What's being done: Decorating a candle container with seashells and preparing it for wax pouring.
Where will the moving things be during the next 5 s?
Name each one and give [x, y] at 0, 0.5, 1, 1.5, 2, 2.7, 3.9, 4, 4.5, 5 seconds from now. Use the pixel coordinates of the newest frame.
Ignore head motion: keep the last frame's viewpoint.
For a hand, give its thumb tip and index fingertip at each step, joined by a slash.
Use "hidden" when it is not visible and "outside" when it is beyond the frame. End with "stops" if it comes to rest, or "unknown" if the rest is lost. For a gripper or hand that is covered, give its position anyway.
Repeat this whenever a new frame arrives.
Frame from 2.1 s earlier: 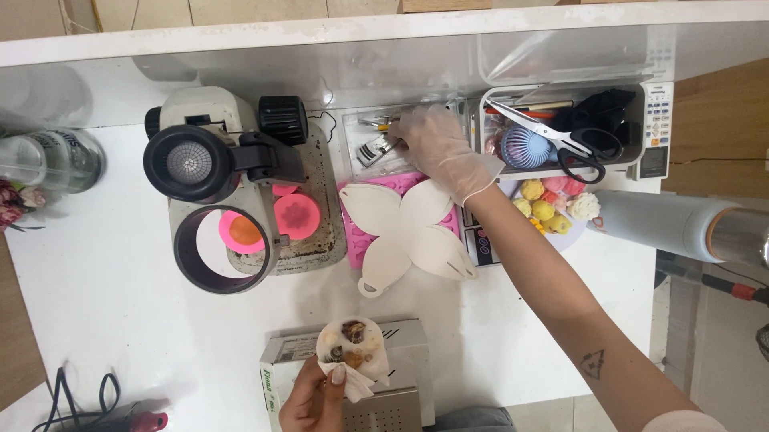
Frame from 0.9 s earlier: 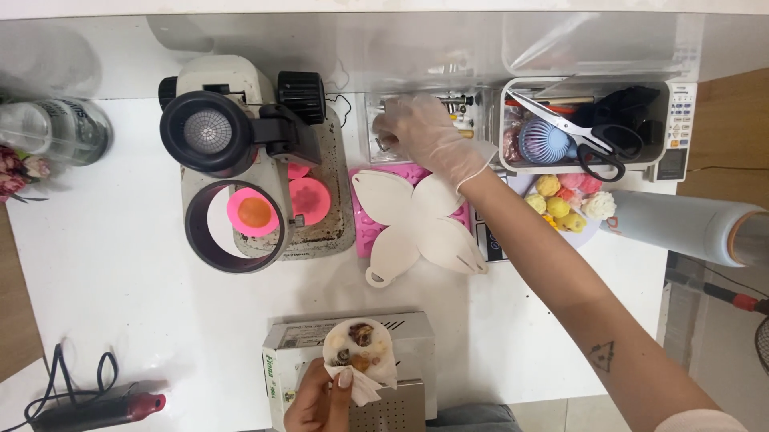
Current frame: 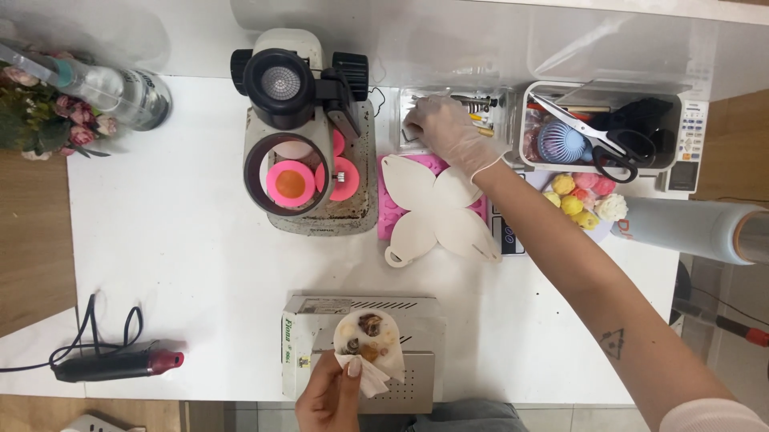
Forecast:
round wax disc with seashells: [367, 336] [363, 338] [363, 315] [377, 380] outside outside outside outside [236, 392] [278, 373]
white tissue: [373, 376] [372, 378] [381, 364] outside outside outside outside outside outside outside
short white candle wick: hidden [419, 135] [425, 271] [420, 342] outside outside hidden hidden outside outside
left hand: [353, 363]/[357, 350] [350, 363]/[358, 351] [350, 344]/[366, 326] [348, 421]/[363, 412] outside outside outside outside [322, 410]/outside [319, 413]/outside
right hand: [411, 129]/[412, 124] [426, 127]/[423, 126] [429, 259]/[415, 234] [431, 336]/[409, 299] outside outside unknown

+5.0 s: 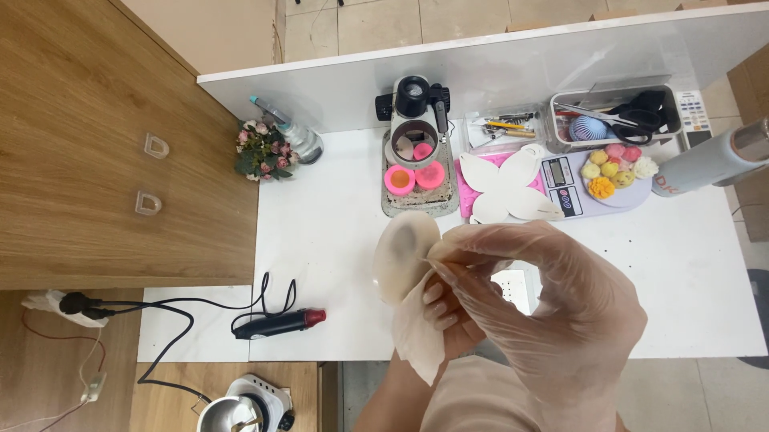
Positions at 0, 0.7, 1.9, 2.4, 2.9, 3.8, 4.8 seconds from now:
round wax disc with seashells: [405, 254] [431, 261] [456, 242] [447, 224] [478, 232] [452, 236] [426, 252]
white tissue: [417, 336] [453, 323] [465, 304] [410, 265] [429, 276] [427, 269] [400, 266]
short white candle wick: [425, 260] [451, 249] hidden hidden hidden hidden [452, 246]
left hand: [429, 288]/[438, 309] [427, 267]/[446, 275] [430, 262]/[448, 255] [469, 267]/[407, 192] [497, 275]/[432, 201] [483, 280]/[424, 196] [460, 296]/[415, 203]
right hand: [448, 264]/[476, 225] [469, 250]/[506, 231] [482, 229]/[517, 225] [459, 220]/[481, 204] [485, 214]/[479, 207] [481, 227]/[518, 234] [453, 265]/[460, 231]

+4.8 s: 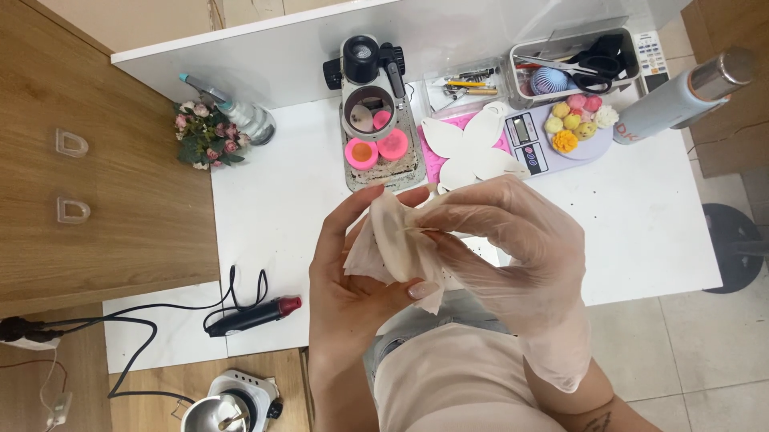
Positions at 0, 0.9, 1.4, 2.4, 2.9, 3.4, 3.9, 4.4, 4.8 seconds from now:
round wax disc with seashells: [393, 238] [396, 235] [386, 234] [403, 234] [402, 235] [405, 232] [412, 230] [417, 230] [402, 223]
white tissue: [367, 254] [370, 257] [359, 256] [375, 258] [374, 258] [376, 259] [382, 259] [387, 258] [378, 255]
left hand: [432, 282]/[378, 185] [437, 281]/[384, 183] [427, 275]/[373, 183] [438, 277]/[388, 186] [442, 281]/[390, 186] [439, 273]/[391, 184] [444, 274]/[401, 183] [446, 275]/[405, 185] [433, 265]/[393, 181]
right hand: [423, 250]/[428, 213] [417, 228]/[433, 212] [411, 246]/[422, 202] [424, 231]/[430, 214] [421, 235]/[432, 214] [422, 241]/[429, 207] [431, 240]/[439, 211] [433, 238]/[447, 214] [434, 227]/[452, 182]

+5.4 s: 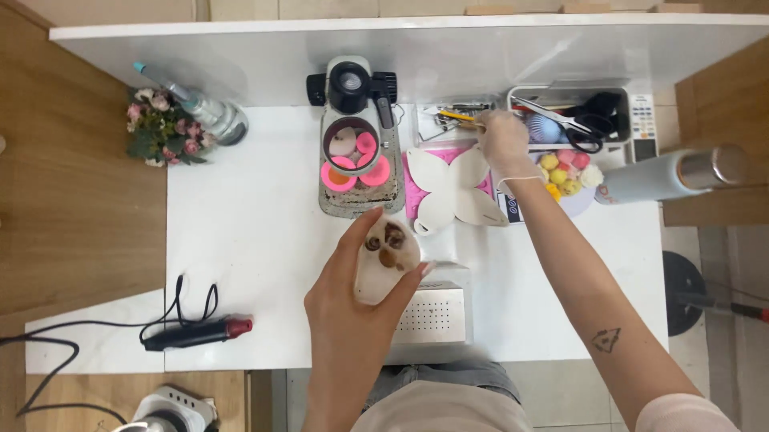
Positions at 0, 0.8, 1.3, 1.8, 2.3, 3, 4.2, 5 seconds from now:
round wax disc with seashells: [389, 246] [398, 218] [412, 297] [428, 364] [422, 374] [427, 378] [423, 367] [452, 354]
white tissue: [374, 281] [382, 248] [413, 365] outside outside outside outside [400, 399]
wooden-handled awl: [476, 125] [488, 117] [746, 254] outside outside outside outside [531, 298]
left hand: [424, 273]/[380, 212] [430, 235]/[382, 183] [396, 369]/[440, 234] outside/[472, 298] outside/[470, 302] outside/[475, 308] outside/[464, 296] [484, 415]/[458, 289]
right hand: [482, 128]/[479, 121] [500, 120]/[502, 112] [755, 235]/[732, 241] outside/[693, 406] outside/[681, 428] outside outside [528, 291]/[541, 272]

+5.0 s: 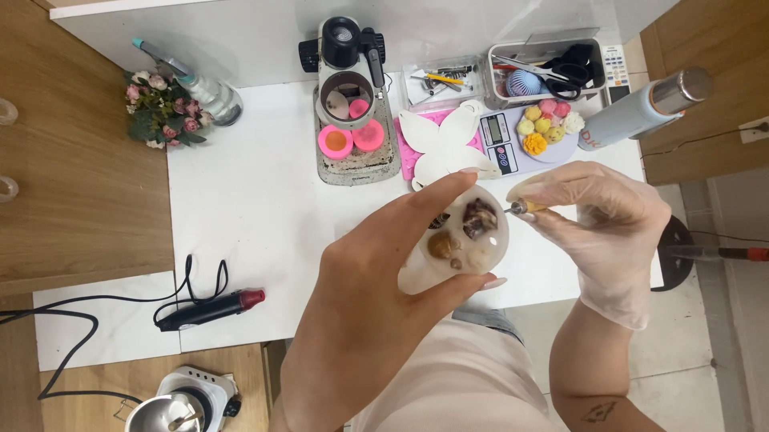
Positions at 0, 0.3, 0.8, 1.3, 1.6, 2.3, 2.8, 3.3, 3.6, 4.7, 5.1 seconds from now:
round wax disc with seashells: [464, 230] [464, 232] [471, 234] [465, 233] [465, 232] [464, 232] [425, 259] [412, 277] [420, 275] [429, 259] [433, 255]
white tissue: [418, 274] [415, 270] [419, 270] [414, 268] [413, 265] [411, 262] [427, 320] [417, 341] [424, 339] [432, 323] [435, 318]
short white candle wick: hidden hidden hidden hidden hidden hidden [434, 283] [414, 306] [424, 305] [458, 268] [460, 262]
wooden-handled awl: [526, 206] [532, 207] [532, 211] [525, 215] [526, 215] [551, 218] [554, 332] [573, 368] [571, 366] [566, 356] [565, 349]
left hand: [491, 284]/[469, 169] [494, 285]/[467, 173] [495, 287]/[478, 175] [490, 286]/[470, 178] [495, 285]/[470, 176] [491, 283]/[469, 181] [403, 320]/[460, 203] [355, 329]/[438, 221] [363, 331]/[450, 223] [389, 325]/[454, 207] [396, 321]/[461, 198]
right hand: [522, 217]/[534, 194] [517, 216]/[524, 200] [516, 220]/[523, 208] [507, 223]/[511, 216] [503, 223]/[513, 217] [512, 228]/[533, 215] [563, 371]/[580, 340] [563, 390]/[591, 360] [569, 400]/[582, 362] [559, 386]/[582, 353] [564, 381]/[588, 341]

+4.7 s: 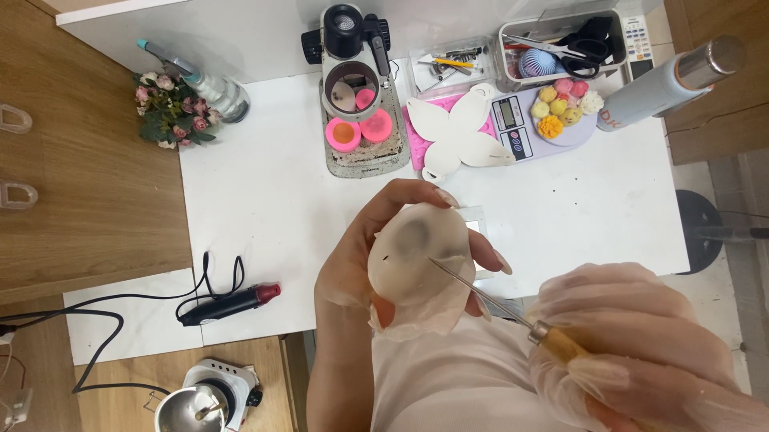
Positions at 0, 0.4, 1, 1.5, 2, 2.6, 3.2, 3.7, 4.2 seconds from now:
round wax disc with seashells: [417, 252] [420, 247] [420, 250] [412, 247] [433, 254] [455, 256] [452, 261] [453, 264] [445, 263]
white tissue: [423, 317] [425, 312] [428, 311] [420, 306] [378, 267] [404, 291] [399, 294] stops
short white candle wick: [447, 259] [448, 253] [446, 250] [436, 246] hidden hidden hidden hidden hidden
wooden-handled awl: [559, 344] [558, 337] [547, 332] [535, 310] [539, 238] hidden hidden hidden hidden
left hand: [377, 321]/[441, 197] [384, 317]/[448, 188] [395, 321]/[445, 193] [391, 323]/[441, 197] [449, 330]/[444, 197] [477, 315]/[465, 193] [469, 313]/[467, 199] [465, 320]/[467, 200] [459, 318]/[461, 204]
right hand: [553, 375]/[575, 341] [556, 371]/[580, 329] [558, 385]/[570, 327] [531, 359]/[544, 302] [532, 246]/[544, 227] [497, 236]/[514, 217] [499, 227]/[524, 223] [509, 227]/[535, 223] [499, 233]/[531, 219]

